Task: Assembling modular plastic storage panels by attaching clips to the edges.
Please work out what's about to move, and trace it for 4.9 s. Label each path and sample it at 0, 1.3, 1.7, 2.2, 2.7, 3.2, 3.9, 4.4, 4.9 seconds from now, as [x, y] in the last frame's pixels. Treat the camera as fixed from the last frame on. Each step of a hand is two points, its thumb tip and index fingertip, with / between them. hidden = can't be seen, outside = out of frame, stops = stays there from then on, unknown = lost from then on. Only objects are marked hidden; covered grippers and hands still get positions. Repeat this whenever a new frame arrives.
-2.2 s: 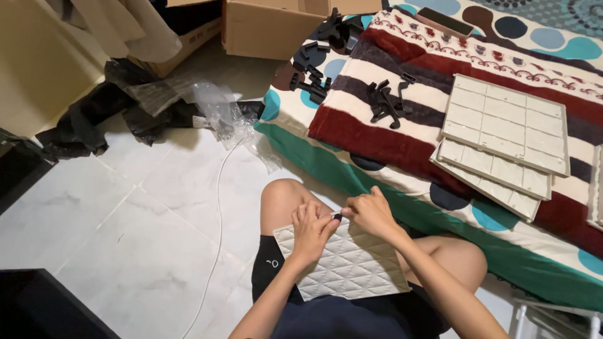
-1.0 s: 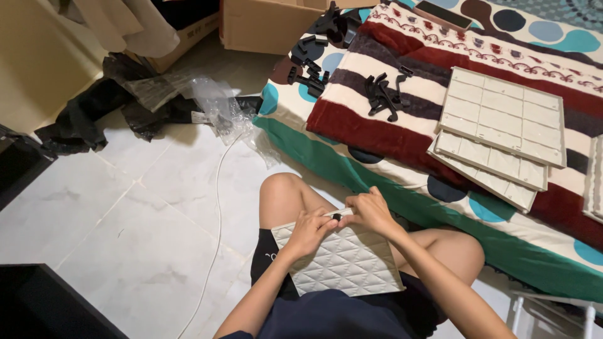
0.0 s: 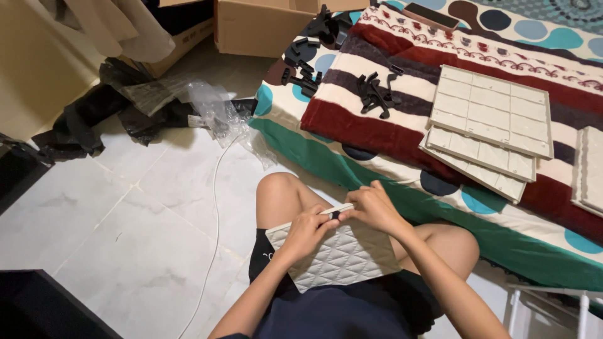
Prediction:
white quilted plastic panel: [336, 250] [315, 245] [318, 247] [318, 248] [312, 236] [307, 234] [305, 241] [368, 178] [362, 171]
black plastic handle clip: [335, 216] [320, 237] [322, 236] [323, 240] [305, 234] [307, 231] [300, 244] hidden hidden
left hand: [335, 222]/[327, 226] [316, 240]/[314, 233] [319, 237]/[320, 239] [318, 240]/[316, 238] [309, 229]/[313, 229] [307, 225]/[308, 227] [297, 240]/[294, 243] [360, 280]/[363, 247] [353, 273]/[365, 248]
right hand: [340, 219]/[350, 207] [322, 234]/[321, 241] [321, 238]/[325, 250] [321, 235]/[330, 247] [313, 228]/[309, 235] [318, 219]/[309, 225] [309, 231]/[303, 241] [419, 218]/[398, 198] [416, 211]/[389, 191]

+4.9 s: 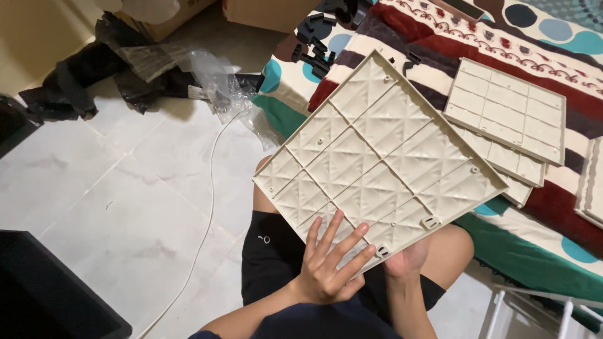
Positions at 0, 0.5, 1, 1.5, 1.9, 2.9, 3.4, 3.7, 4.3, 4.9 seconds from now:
white quilted plastic panel: [375, 165] [331, 206] [317, 230] [319, 216] [311, 216] [301, 231] [298, 230] [298, 229] [312, 233] [326, 217]
black plastic handle clip: hidden hidden [329, 242] [316, 263] [311, 261] hidden hidden hidden [324, 240] [313, 267]
left hand: [358, 268]/[373, 244] [333, 217]/[327, 186] [297, 174]/[303, 196] [264, 188]/[286, 219] [264, 195]/[283, 223] [339, 161]/[336, 184] [350, 152]/[345, 172] [346, 154]/[342, 173] [310, 162]/[313, 188] [286, 179]/[296, 209]
right hand: [425, 210]/[399, 188] [398, 209]/[375, 211] [344, 237]/[341, 256] [317, 257]/[323, 256] [309, 258]/[320, 258] [337, 242]/[329, 245] [331, 227]/[336, 210] [334, 224]/[336, 219] [327, 234]/[322, 229] [308, 257]/[321, 255]

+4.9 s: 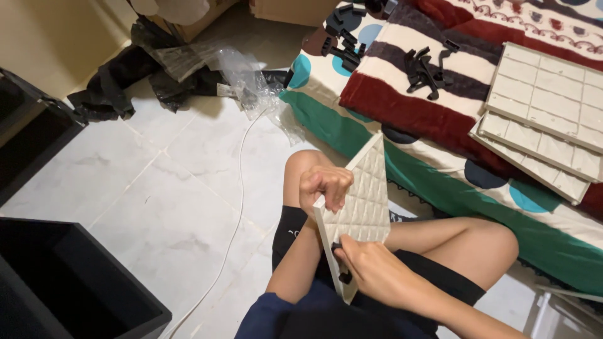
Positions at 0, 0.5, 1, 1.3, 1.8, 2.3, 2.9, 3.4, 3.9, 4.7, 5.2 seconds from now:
white quilted plastic panel: [355, 213] [343, 213] [344, 226] [343, 225] [332, 213] [330, 213] [327, 206] [323, 194] [296, 157] outside [481, 18]
black plastic handle clip: [341, 263] [336, 267] [330, 271] hidden hidden hidden hidden hidden [288, 215] outside outside
left hand: [316, 174]/[325, 205] [324, 191]/[329, 217] [340, 188]/[343, 219] [386, 167]/[382, 173] [389, 120]/[380, 143] [372, 125]/[368, 146] [353, 106]/[352, 133] [336, 97]/[338, 121] [159, 176]/[203, 174] [313, 123]/[315, 114] [322, 130]/[328, 128]
right hand: [336, 253]/[348, 251] [340, 265]/[343, 257] [338, 270]/[348, 267] [361, 254]/[375, 230] [378, 206]/[384, 195] [372, 202]/[375, 194] [374, 212]/[377, 193] [372, 219]/[373, 205] [371, 221]/[387, 176] [514, 22]/[542, 3] [461, 43]/[455, 50]

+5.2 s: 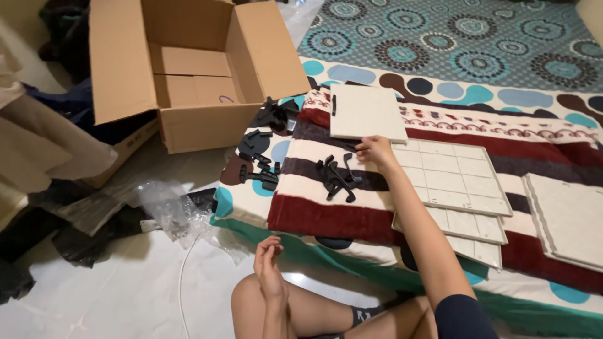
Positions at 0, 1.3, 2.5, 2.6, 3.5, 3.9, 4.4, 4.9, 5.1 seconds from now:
white quilted plastic panel: [450, 176] [450, 176] [389, 216] [362, 245] [336, 285] [334, 294] [333, 309] [333, 311] [328, 307]
black plastic handle clip: hidden hidden [559, 210] [533, 221] [341, 278] [341, 284] [341, 283] [336, 291] [337, 290]
left hand: [271, 247]/[275, 243] [383, 254]/[376, 267] [350, 256]/[358, 233] [331, 258]/[325, 240] [319, 282]/[309, 267] [327, 289]/[310, 277] [323, 291]/[307, 279] [324, 301]/[312, 282] [324, 302]/[313, 280]
right hand: [363, 137]/[361, 142] [502, 198]/[500, 210] [540, 205]/[558, 206] [525, 222]/[530, 218] [348, 290]/[353, 277] [351, 291]/[355, 281] [348, 292]/[356, 281] [344, 301]/[349, 289] [345, 300]/[350, 289]

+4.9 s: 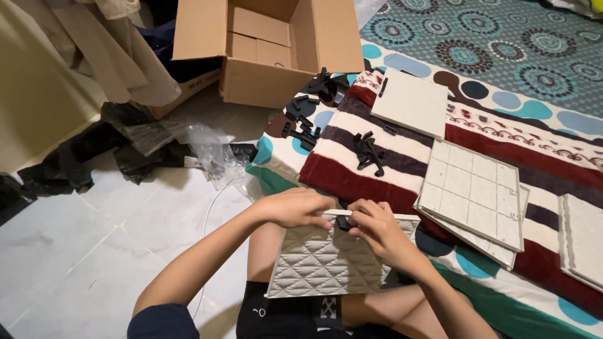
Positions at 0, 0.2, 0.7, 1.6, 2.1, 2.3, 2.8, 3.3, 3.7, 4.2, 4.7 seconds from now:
white quilted plastic panel: [335, 252] [331, 248] [326, 252] [319, 263] [311, 250] [311, 251] [312, 252] [310, 251] [307, 253] [310, 255] [306, 274]
black plastic handle clip: [343, 223] [344, 222] [342, 226] [331, 238] [299, 239] [300, 238] [305, 236] [303, 234] [303, 235] [308, 235] [304, 241]
left hand: [330, 230]/[324, 215] [331, 230]/[325, 213] [329, 231]/[319, 216] [318, 244]/[312, 231] [292, 244]/[284, 234] [293, 240]/[286, 231] [297, 237]/[284, 231] [295, 234]/[282, 229] [296, 236]/[284, 229] [302, 240]/[289, 230] [299, 246]/[285, 239]
right hand: [348, 232]/[355, 225] [349, 232]/[356, 225] [347, 236]/[349, 232] [338, 241]/[342, 238] [305, 244]/[309, 239] [308, 245]/[311, 238] [312, 242]/[313, 236] [307, 241]/[310, 234] [311, 242]/[311, 237] [317, 242]/[316, 238] [310, 245]/[314, 243]

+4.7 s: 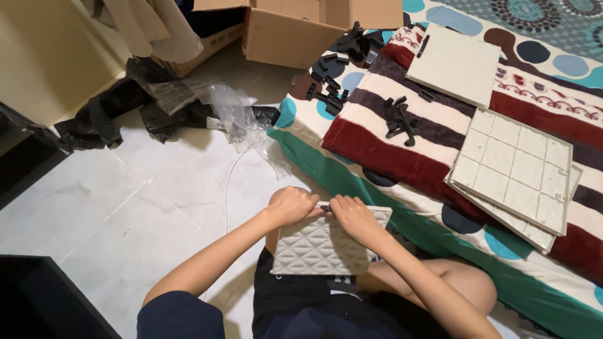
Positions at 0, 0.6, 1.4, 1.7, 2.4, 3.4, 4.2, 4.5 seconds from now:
white quilted plastic panel: [326, 240] [312, 265] [318, 268] [317, 268] [317, 268] [317, 269] [315, 271] [312, 273]
black plastic handle clip: [326, 208] [312, 224] hidden hidden hidden [312, 231] [317, 234] [324, 236]
left hand: [321, 212]/[307, 204] [307, 228]/[296, 224] [308, 229]/[298, 228] [309, 229]/[301, 229] [311, 228]/[301, 234] [311, 233]/[297, 235] [298, 236]/[288, 237] [321, 243]/[299, 235]
right hand: [332, 212]/[337, 210] [315, 224]/[320, 218] [316, 230]/[314, 225] [319, 231]/[315, 225] [315, 232]/[317, 226] [312, 237]/[314, 232] [336, 234]/[332, 227] [328, 238]/[329, 227]

